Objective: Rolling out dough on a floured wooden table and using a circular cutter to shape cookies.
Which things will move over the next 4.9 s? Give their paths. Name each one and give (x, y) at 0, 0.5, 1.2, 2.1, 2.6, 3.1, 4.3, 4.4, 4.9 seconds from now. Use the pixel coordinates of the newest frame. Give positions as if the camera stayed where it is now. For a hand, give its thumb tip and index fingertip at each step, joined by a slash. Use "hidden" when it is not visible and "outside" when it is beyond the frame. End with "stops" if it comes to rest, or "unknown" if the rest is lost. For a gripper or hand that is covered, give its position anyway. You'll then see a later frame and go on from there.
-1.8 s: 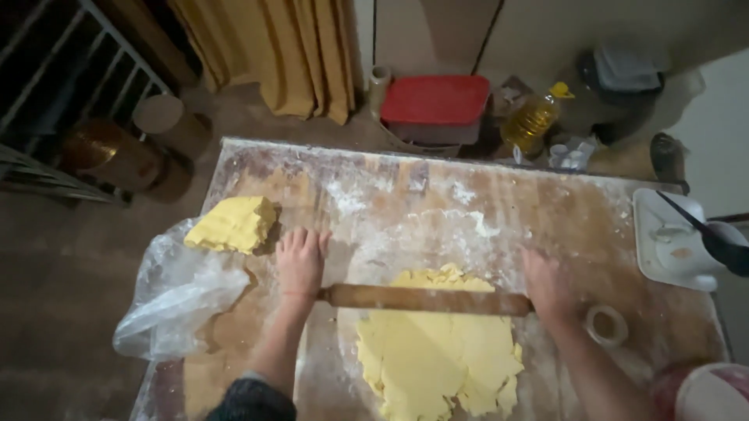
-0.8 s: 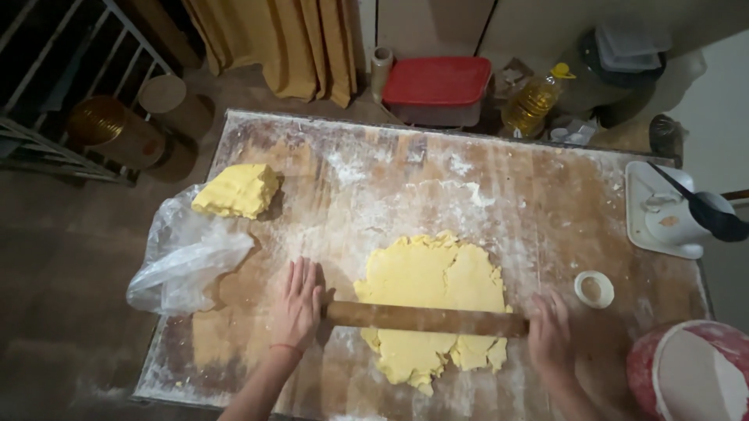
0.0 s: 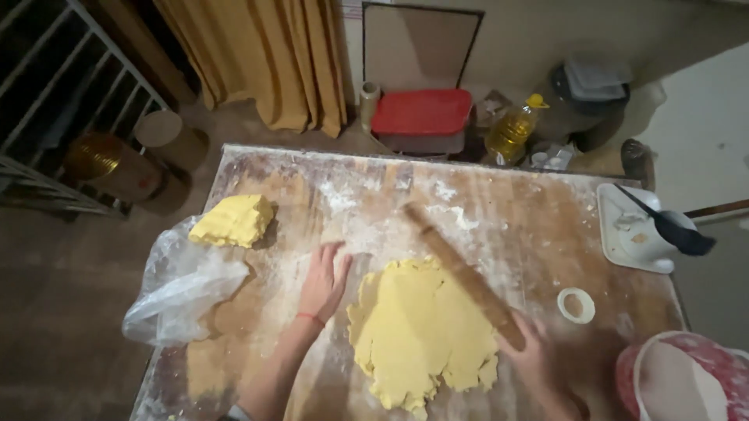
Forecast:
wooden rolling pin: (470, 282) (530, 284) stops
flattened sheet of yellow dough: (424, 333) (424, 333) (432, 329) (414, 318) stops
left hand: (348, 258)/(341, 242) (348, 290)/(359, 271) (376, 283)/(384, 267) (355, 350)/(349, 334) (349, 285)/(345, 273) (372, 297)/(372, 283) (375, 316)/(362, 285) (376, 316)/(361, 284) (370, 309)/(356, 278)
right hand: (494, 345)/(510, 313) (503, 297)/(513, 273) (464, 281)/(456, 261) (461, 263)/(452, 246) (467, 243)/(459, 229) (471, 274)/(472, 264) (474, 320)/(468, 297) (473, 316)/(470, 295) (456, 321)/(465, 286)

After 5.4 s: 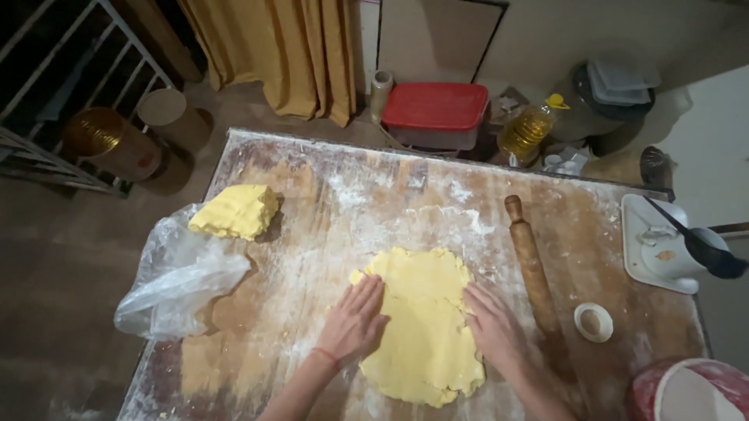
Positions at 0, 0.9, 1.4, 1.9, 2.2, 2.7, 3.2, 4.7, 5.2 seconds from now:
wooden rolling pin: (541, 299) (541, 299) (541, 299) (545, 298) (408, 344) (413, 376) (412, 339) (419, 356) (416, 321)
left hand: (383, 318)/(376, 282) (369, 315)/(365, 306) (369, 314)/(368, 309) (364, 309)/(363, 295) (326, 303)/(320, 278) (290, 342)/(286, 341) (307, 277)/(297, 278) (299, 315)/(298, 321) (309, 274)/(308, 275)
right hand: (466, 315)/(467, 291) (385, 296)/(380, 280) (389, 290)/(385, 283) (543, 348)/(567, 326) (473, 379)/(471, 344) (529, 361)/(529, 357) (518, 301)/(523, 298) (540, 350)/(537, 353) (525, 310)/(529, 304)

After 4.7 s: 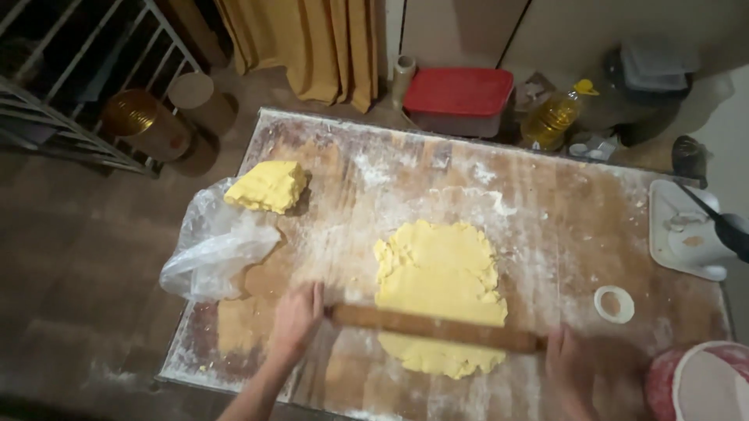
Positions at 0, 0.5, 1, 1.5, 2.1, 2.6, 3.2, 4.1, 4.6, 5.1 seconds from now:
wooden rolling pin: (434, 329) (432, 292) (436, 255) (440, 266) (438, 308) (440, 328) (435, 240) (434, 218) (438, 252) (440, 290)
flattened sheet of yellow dough: (440, 298) (440, 297) (444, 292) (445, 290) (441, 292) (440, 295) (443, 280) (438, 274) (442, 283) (443, 288)
left hand: (320, 284)/(319, 290) (331, 246)/(329, 248) (348, 192)/(338, 196) (344, 214)/(333, 193) (329, 277)/(324, 253) (322, 305)/(321, 297) (343, 192)/(338, 196) (354, 171)/(344, 149) (343, 217)/(333, 197) (337, 277)/(337, 254)
right hand: (553, 329)/(550, 333) (539, 291)/(543, 285) (534, 221)/(541, 220) (534, 243)/(541, 243) (547, 309)/(547, 304) (551, 333)/(549, 328) (534, 233)/(536, 228) (521, 197)/(530, 192) (539, 252)/(538, 234) (548, 314)/(552, 294)

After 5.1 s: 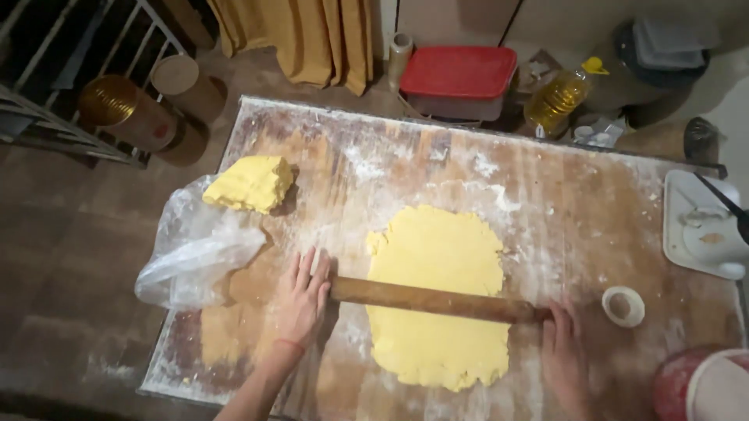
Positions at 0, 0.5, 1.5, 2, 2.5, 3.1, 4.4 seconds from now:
wooden rolling pin: (434, 302) (431, 384) (429, 337) (426, 371) (431, 309) (431, 280) (433, 212)
flattened sheet of yellow dough: (438, 297) (437, 295) (435, 297) (433, 294) (436, 301) (436, 295) (435, 281)
left hand: (327, 285)/(328, 260) (303, 359)/(304, 350) (328, 275)/(323, 272) (309, 333)/(313, 333) (322, 263)/(323, 263) (329, 219)/(321, 201) (344, 154)/(335, 157)
right hand: (549, 322)/(553, 301) (558, 387)/(552, 384) (543, 302)/(547, 301) (547, 362)/(552, 363) (541, 294)/(543, 294) (533, 248)/(542, 245) (536, 181)/(543, 180)

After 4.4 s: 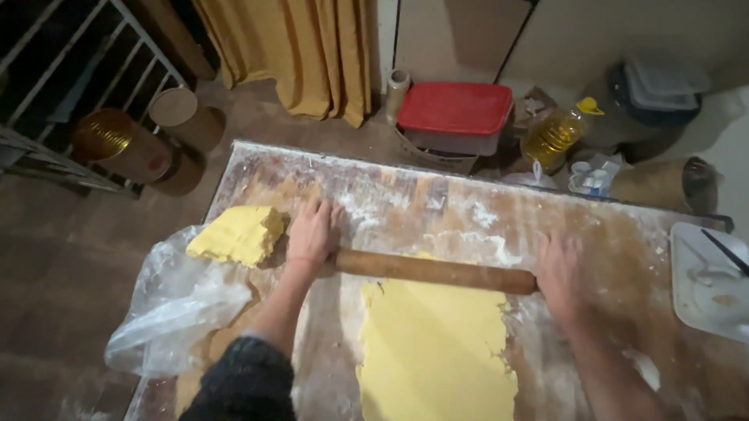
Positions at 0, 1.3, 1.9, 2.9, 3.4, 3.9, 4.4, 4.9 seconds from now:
wooden rolling pin: (434, 271) (439, 325) (435, 342) outside outside outside (441, 391) (437, 331)
flattened sheet of yellow dough: (437, 349) (440, 360) (439, 364) (442, 369) (441, 355) (439, 356) (442, 372) (437, 366)
left hand: (341, 210)/(332, 212) (327, 288)/(319, 260) (329, 274)/(318, 246) (310, 403)/(309, 364) outside (305, 415)/(306, 410) (338, 349)/(335, 329) (368, 303)/(363, 269)
right hand: (543, 239)/(550, 238) (557, 329)/(560, 304) (535, 312)/(550, 283) outside/(575, 405) outside outside (557, 373)/(558, 357) (487, 332)/(514, 295)

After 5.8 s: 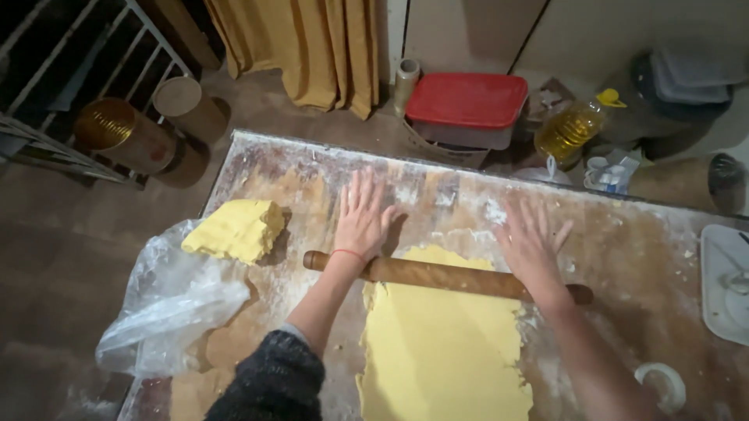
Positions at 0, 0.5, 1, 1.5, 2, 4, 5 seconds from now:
wooden rolling pin: (446, 277) (443, 328) (437, 350) (438, 313) (416, 314) (290, 319) (302, 324)
flattened sheet of yellow dough: (444, 346) (443, 366) (441, 373) (441, 373) (441, 373) (440, 348) (443, 378)
left hand: (395, 209)/(381, 175) (385, 311)/(372, 274) (390, 380)/(371, 314) (409, 312)/(394, 270) (382, 351)/(374, 308) unknown
right hand: (495, 228)/(511, 199) (502, 324)/(511, 293) (503, 401)/(525, 341) (504, 341)/(508, 317) (509, 375)/(514, 365) (458, 279)/(456, 269) (558, 395)/(568, 373)

